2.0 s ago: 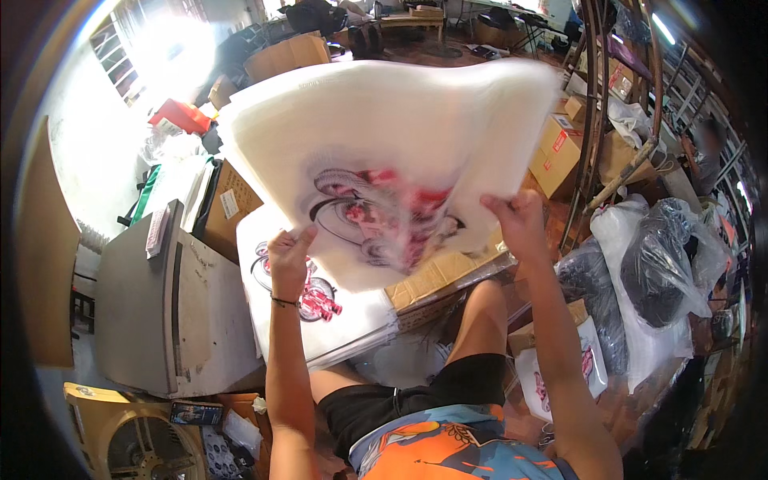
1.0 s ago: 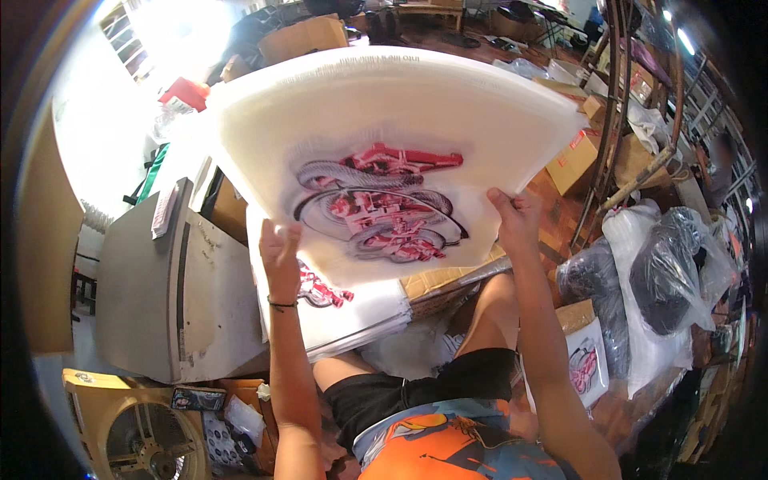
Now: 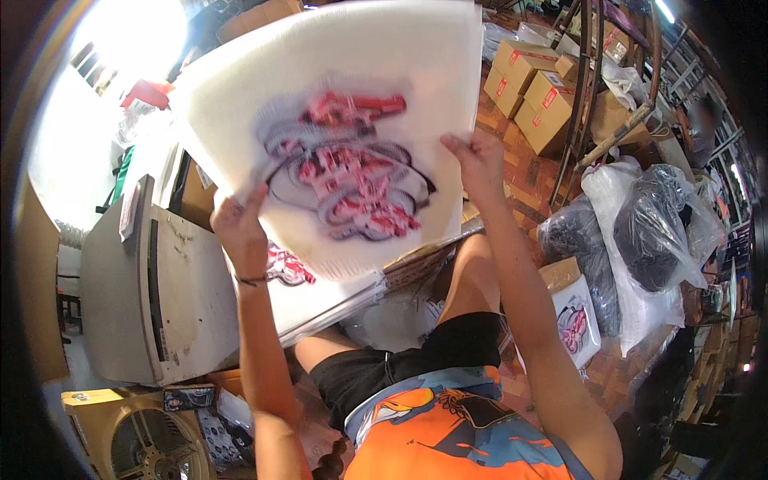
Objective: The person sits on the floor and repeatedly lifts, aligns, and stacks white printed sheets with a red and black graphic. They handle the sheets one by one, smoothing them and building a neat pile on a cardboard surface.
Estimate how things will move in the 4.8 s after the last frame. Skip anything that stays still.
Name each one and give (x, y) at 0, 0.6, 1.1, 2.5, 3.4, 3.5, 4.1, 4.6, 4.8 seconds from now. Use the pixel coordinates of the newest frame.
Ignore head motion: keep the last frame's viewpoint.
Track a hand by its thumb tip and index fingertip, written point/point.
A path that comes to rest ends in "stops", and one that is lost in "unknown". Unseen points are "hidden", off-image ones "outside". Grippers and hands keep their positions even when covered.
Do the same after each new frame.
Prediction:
stack of white printed sheets with red and black graphic: (342, 150) (371, 266) (371, 265) (358, 140) (358, 174) (357, 181) (369, 203) (341, 143) (352, 155)
left hand: (262, 184)/(259, 182) (296, 316)/(295, 302) (298, 283)/(313, 278) (279, 199)/(286, 228) (279, 199)/(275, 195) (261, 214)/(258, 217) (296, 187)/(288, 187) (275, 191)/(268, 194) (275, 199)/(265, 197)
right hand: (442, 144)/(441, 139) (437, 237)/(425, 233) (435, 235)/(423, 243) (450, 155)/(457, 156) (439, 154)/(436, 140) (432, 159)/(428, 145) (421, 139)/(445, 147) (422, 147)/(428, 142) (430, 151)/(437, 139)

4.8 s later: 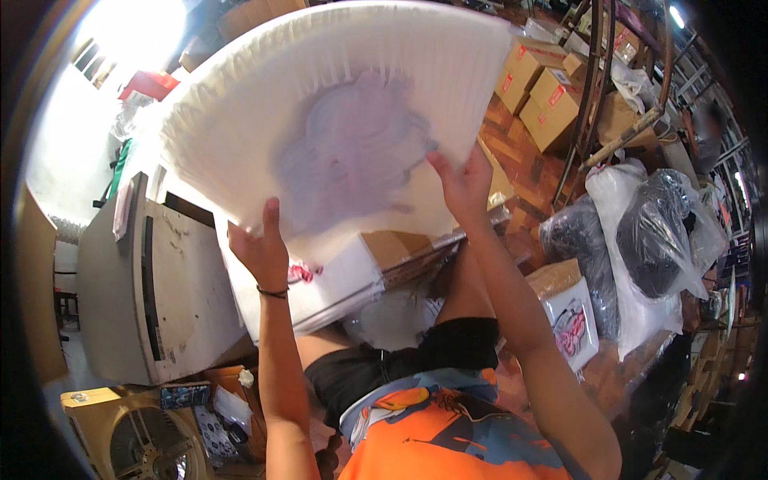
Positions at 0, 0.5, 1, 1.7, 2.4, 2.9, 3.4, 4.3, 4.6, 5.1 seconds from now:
stack of white printed sheets with red and black graphic: (350, 150) (363, 147) (338, 145) (336, 184) (354, 241) (358, 241) (349, 244) (357, 245) stops
left hand: (269, 196)/(258, 194) (286, 205)/(278, 205) (276, 209)/(267, 206) (269, 193)/(265, 188) (311, 311)/(302, 292) (294, 302)/(304, 295) (284, 318)/(308, 304) (297, 303)/(326, 303) (321, 302)/(335, 299) (322, 301)/(332, 297)
right hand: (434, 147)/(441, 134) (438, 155)/(442, 143) (413, 154)/(427, 140) (402, 132)/(415, 129) (439, 266)/(439, 259) (436, 276)/(442, 261) (435, 283)/(437, 248) (463, 257)/(449, 266) (439, 258)/(434, 260) (432, 266)/(431, 263)

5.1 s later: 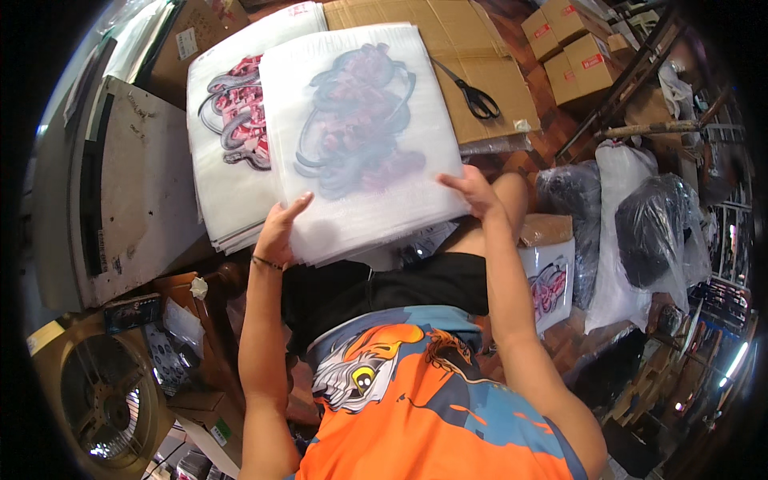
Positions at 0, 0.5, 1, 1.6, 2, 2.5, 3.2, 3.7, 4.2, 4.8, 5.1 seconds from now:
stack of white printed sheets with red and black graphic: (360, 134) (359, 130) (364, 103) outside outside (460, 7) (468, 17) (468, 1) (464, 3) (469, 6) (485, 2)
left hand: (300, 193)/(312, 192) (297, 182)/(302, 183) (308, 111)/(306, 113) (355, 43)/(347, 44) (362, 30)/(347, 37) (352, 20)/(333, 20) outside outside outside outside outside
right hand: (437, 175)/(433, 174) (439, 170)/(432, 167) (433, 100)/(435, 110) (495, 72)/(495, 68) (516, 64)/(521, 61) (517, 61)/(524, 59) (541, 46)/(552, 41) (540, 39)/(545, 34) (538, 46)/(543, 36) (539, 50)/(551, 35) (560, 52)/(577, 40)

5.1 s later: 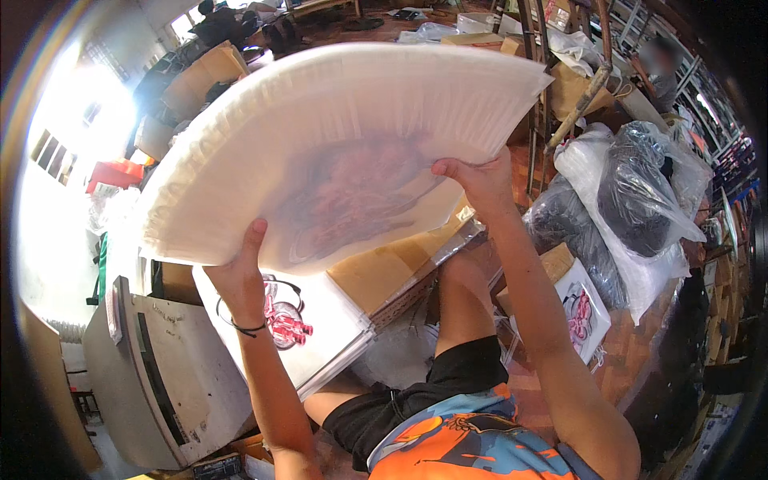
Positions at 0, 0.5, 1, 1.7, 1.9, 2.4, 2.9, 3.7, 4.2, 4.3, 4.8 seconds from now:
stack of white printed sheets with red and black graphic: (348, 182) (360, 187) (345, 187) (360, 177) (350, 147) (319, 133) (348, 252) (346, 299) (320, 273) (328, 249) (352, 277)
left hand: (258, 217)/(227, 204) (275, 225)/(248, 208) (279, 215)/(261, 212) (264, 193)/(245, 189) (245, 153)/(228, 153) (224, 135)/(215, 137) (261, 206)/(262, 206) (354, 277)/(350, 278) (311, 243)/(299, 242) (281, 233)/(275, 225) (289, 294)/(286, 283)
right hand: (429, 167)/(440, 137) (435, 166)/(446, 135) (367, 105)/outside (501, 115)/(514, 83) (465, 145)/(463, 120) (416, 115)/(414, 107) (414, 180)/(410, 183) (376, 304)/(372, 294) (368, 262)/(373, 242) (378, 237)/(368, 223) (388, 247)/(387, 239)

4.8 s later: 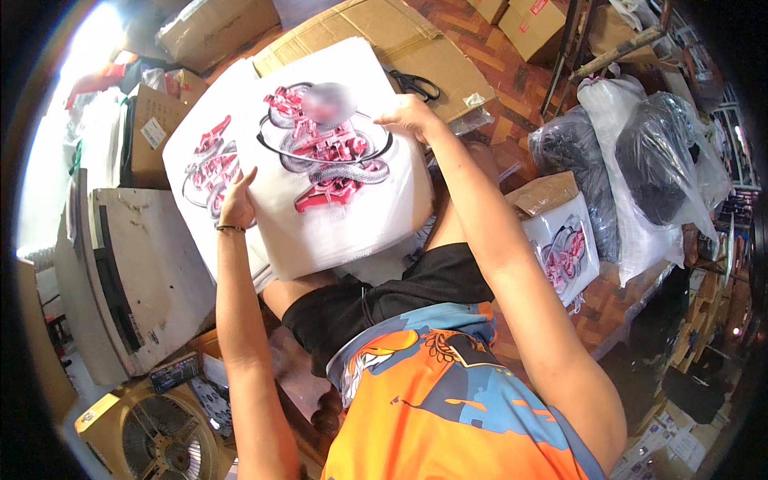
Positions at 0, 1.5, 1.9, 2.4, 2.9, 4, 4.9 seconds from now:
stack of white printed sheets with red and black graphic: (330, 150) (267, 39) (270, 43) (270, 41) (266, 47) (252, 68) (241, 42)
left hand: (257, 167)/(256, 156) (198, 94)/(192, 94) (178, 101)/(178, 104) (180, 106)/(174, 107) (179, 107)/(174, 106) (181, 128)/(169, 127) (169, 99)/(160, 107)
right hand: (376, 121)/(377, 113) (385, 23)/(386, 25) (399, 20)/(403, 6) (393, 20)/(394, 11) (374, 15)/(378, 7) (379, 15)/(380, 7) (346, 6)/(351, 1)

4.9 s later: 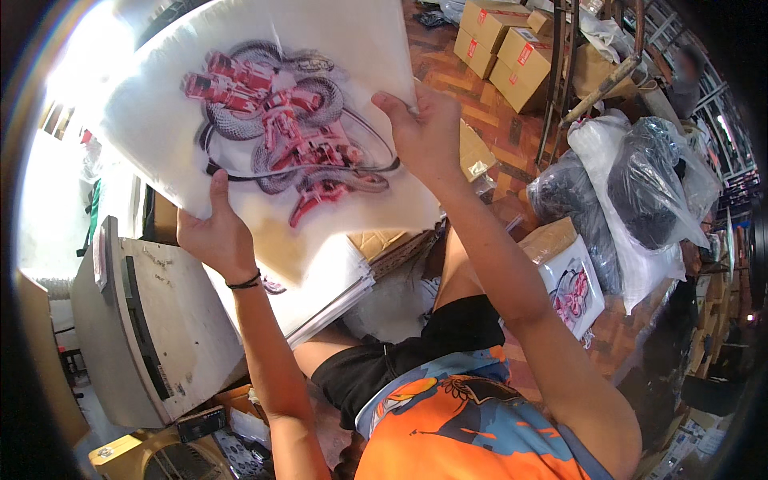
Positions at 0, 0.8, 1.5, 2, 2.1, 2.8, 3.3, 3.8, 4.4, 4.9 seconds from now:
stack of white printed sheets with red and black graphic: (288, 126) (265, 132) (288, 116) (313, 118) (299, 116) (319, 227) stops
left hand: (218, 170)/(207, 175) (195, 186)/(187, 186) (198, 158)/(189, 153) (229, 164)/(217, 162) (211, 173)/(204, 168) (265, 282)/(274, 275) (330, 307)/(329, 303) (348, 306)/(338, 303) (339, 305)/(338, 306) (326, 309)/(335, 299)
right hand: (379, 100)/(381, 92) (374, 125)/(372, 119) (409, 82)/(409, 77) (415, 102)/(413, 96) (411, 95)/(409, 92) (408, 192)/(382, 199) (407, 219)/(408, 208) (387, 229)/(401, 227) (377, 235)/(389, 248) (380, 236)/(390, 251)

